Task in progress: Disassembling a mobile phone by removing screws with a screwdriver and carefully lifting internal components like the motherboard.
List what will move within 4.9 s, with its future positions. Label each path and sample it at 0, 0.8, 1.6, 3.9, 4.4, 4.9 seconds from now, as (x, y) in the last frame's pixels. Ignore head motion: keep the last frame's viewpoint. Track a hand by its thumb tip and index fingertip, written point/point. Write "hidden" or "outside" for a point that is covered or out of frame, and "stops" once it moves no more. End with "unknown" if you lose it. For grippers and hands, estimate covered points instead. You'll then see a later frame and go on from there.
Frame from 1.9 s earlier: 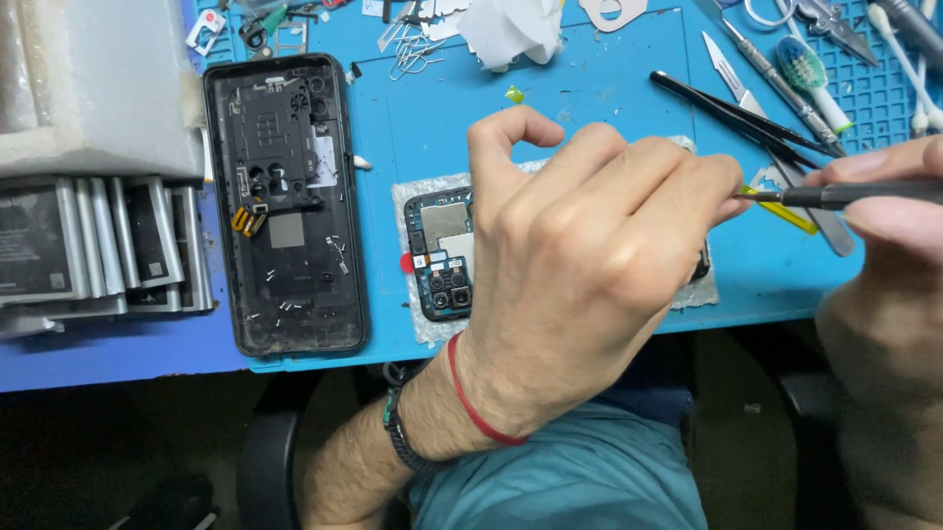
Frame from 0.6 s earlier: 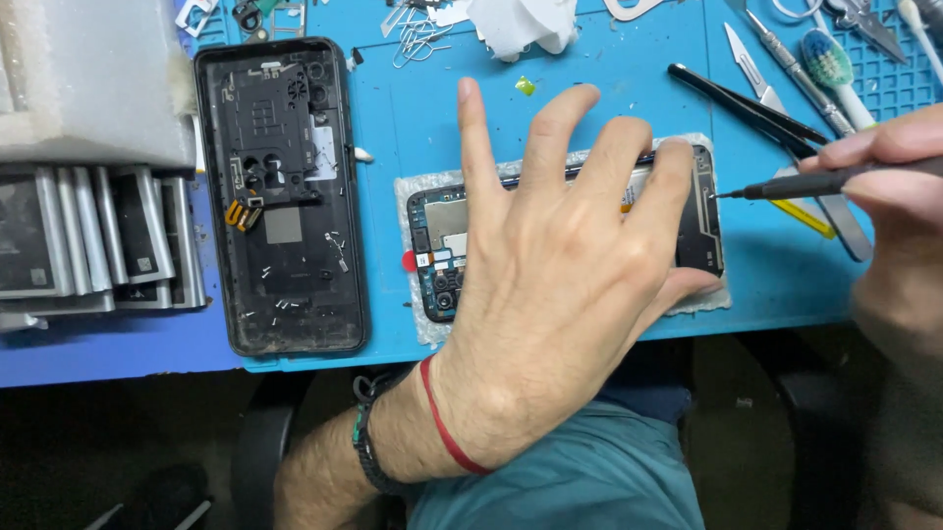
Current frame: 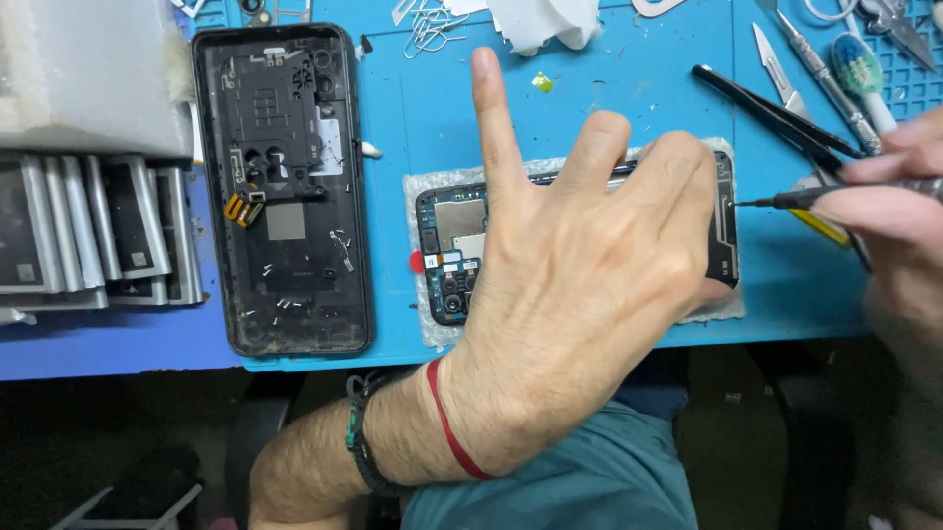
black precision screwdriver: (837, 194) hidden (855, 201) hidden hidden (919, 246)
left hand: (730, 298)/(665, 188) (729, 298)/(663, 199) (729, 294)/(661, 195) (103, 305)/(172, 389) (245, 340)/(252, 377) (744, 206)/(763, 287)

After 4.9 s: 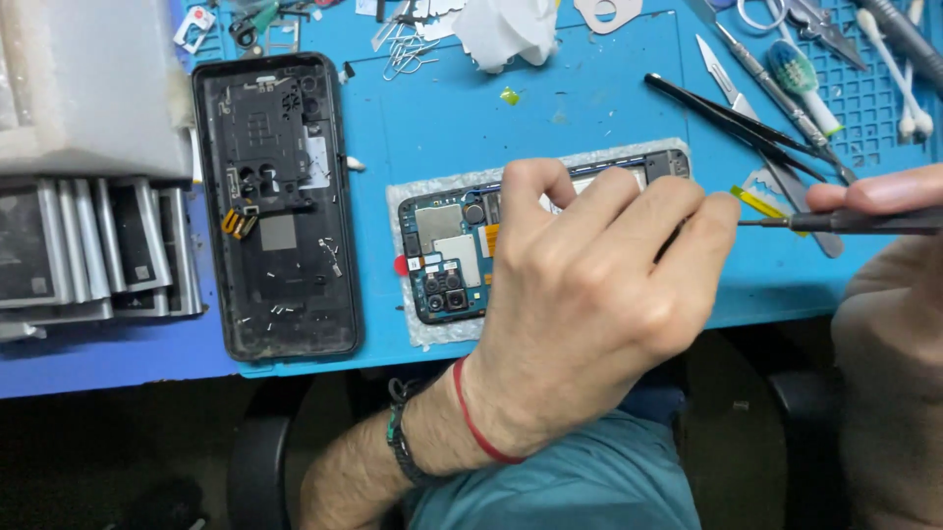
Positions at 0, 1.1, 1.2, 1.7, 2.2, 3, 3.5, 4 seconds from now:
black precision screwdriver: (846, 222) (835, 210) (830, 214) (821, 220) (809, 216) (795, 221) (805, 230) (794, 222)
left hand: (655, 182)/(681, 253) (659, 190)/(675, 243) (652, 202)/(671, 243) (715, 233)/(667, 240) (654, 303)/(616, 173) (606, 314)/(556, 191) (602, 311)/(548, 201) (604, 313)/(543, 209)
right hand: outside/(871, 197) (871, 231)/(847, 197) (872, 227)/(850, 185) (850, 204)/(828, 177) (866, 231)/(829, 193) (803, 226)/(772, 187) (786, 234)/(751, 230) (789, 229)/(759, 205)

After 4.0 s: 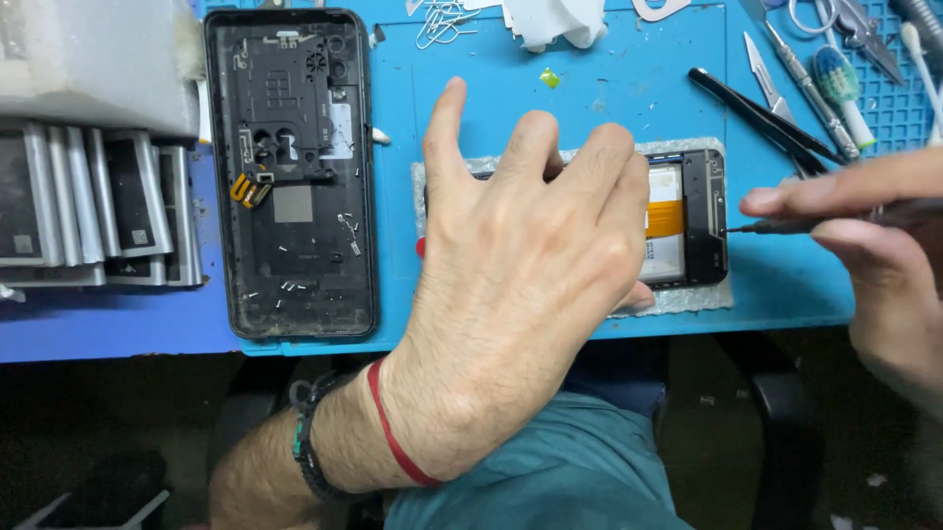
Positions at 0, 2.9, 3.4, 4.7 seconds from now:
black precision screwdriver: (835, 222) (861, 212) (903, 226) (854, 221)
left hand: (638, 302)/(595, 188) (646, 287)/(572, 274) (749, 177)/(761, 230) (748, 245)/(697, 247)
right hand: (829, 229)/(801, 202) (885, 264)/(856, 191) outside (882, 193)/(848, 181)

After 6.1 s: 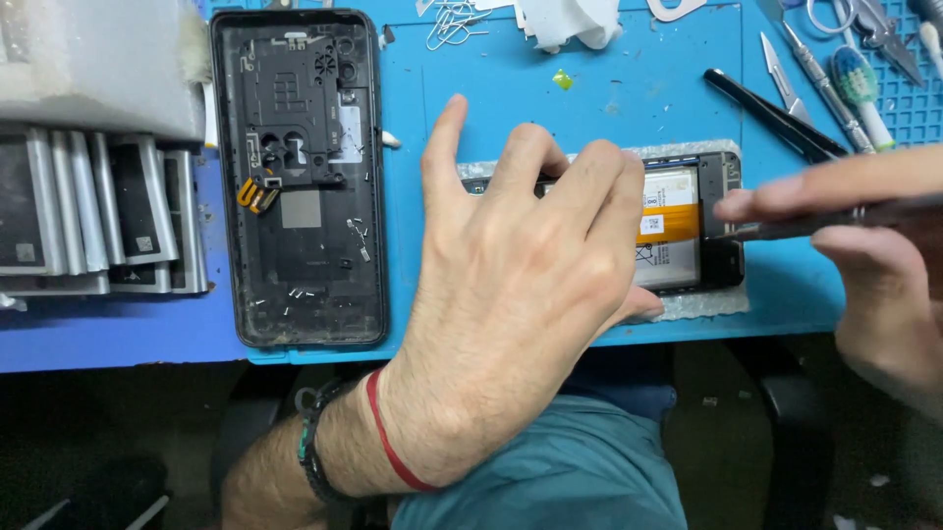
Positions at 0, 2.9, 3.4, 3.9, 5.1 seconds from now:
black precision screwdriver: (832, 222) hidden hidden (891, 225) (931, 287)
left hand: (649, 316)/(606, 179) (173, 314)/(208, 333) (99, 322)/(183, 373) (661, 197)/(596, 258) (793, 258)/(780, 273)

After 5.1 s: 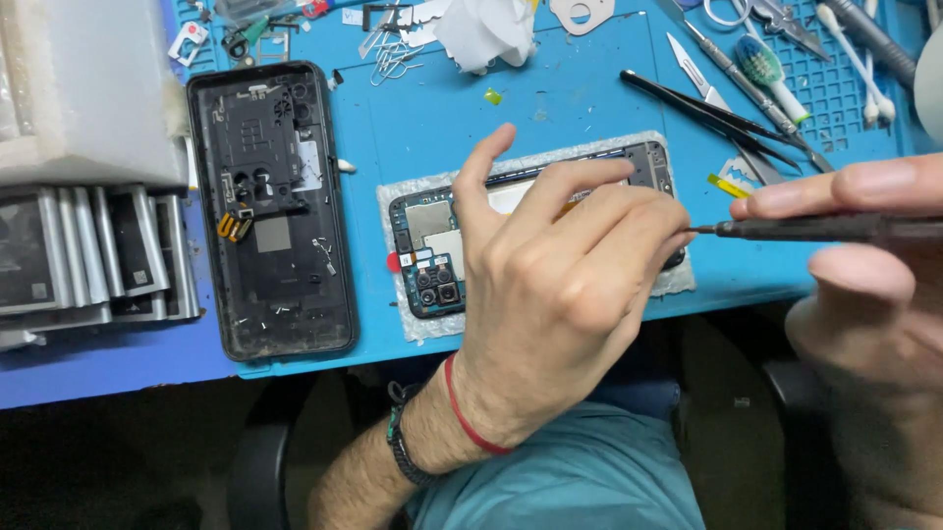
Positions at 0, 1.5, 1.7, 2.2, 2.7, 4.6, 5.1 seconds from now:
black precision screwdriver: (822, 230) (801, 258) (788, 241) (795, 276) (785, 261) hidden hidden
left hand: (685, 215)/(673, 229) (573, 297)/(520, 175) (570, 297)/(529, 169) (564, 303)/(523, 171) (569, 302)/(517, 176) (153, 333)/(181, 344) (112, 343)/(177, 396)
right hand: (836, 244)/(839, 169) (821, 317)/(818, 274) (811, 232)/(765, 174) (778, 309)/(782, 296) (799, 283)/(799, 269) unknown

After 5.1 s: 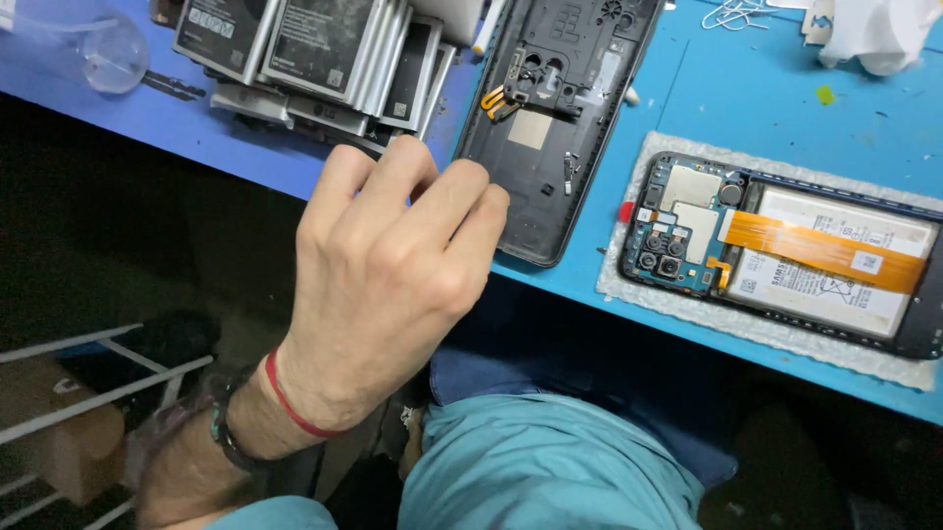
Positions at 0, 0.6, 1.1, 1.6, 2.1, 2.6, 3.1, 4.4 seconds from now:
left hand: (431, 162)/(453, 240) outside/(906, 294) outside outside outside outside (814, 350)/(887, 198) (799, 347)/(866, 192)

